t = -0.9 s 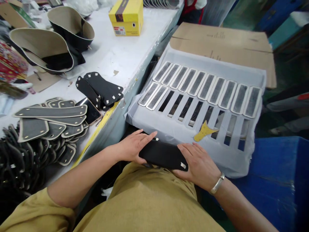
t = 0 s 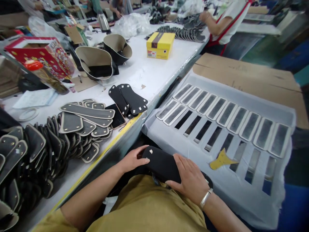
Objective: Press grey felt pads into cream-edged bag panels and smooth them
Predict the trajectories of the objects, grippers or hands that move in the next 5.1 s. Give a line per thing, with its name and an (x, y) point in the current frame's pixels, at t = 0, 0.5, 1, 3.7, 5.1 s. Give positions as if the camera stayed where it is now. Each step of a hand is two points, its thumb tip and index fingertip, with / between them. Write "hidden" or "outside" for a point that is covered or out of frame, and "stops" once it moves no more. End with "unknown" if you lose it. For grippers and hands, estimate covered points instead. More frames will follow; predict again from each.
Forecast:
stack of black panels with metal tabs: (170, 168) (172, 170) (172, 171) (177, 176) (172, 175)
left hand: (148, 160)/(148, 145) (148, 152)/(151, 147) (147, 152)/(150, 149) (155, 165)/(155, 157) (161, 164)/(163, 156)
right hand: (169, 180)/(173, 157) (153, 169)/(158, 148) (152, 160)/(157, 148) (211, 202)/(205, 181) (179, 169)/(182, 165)

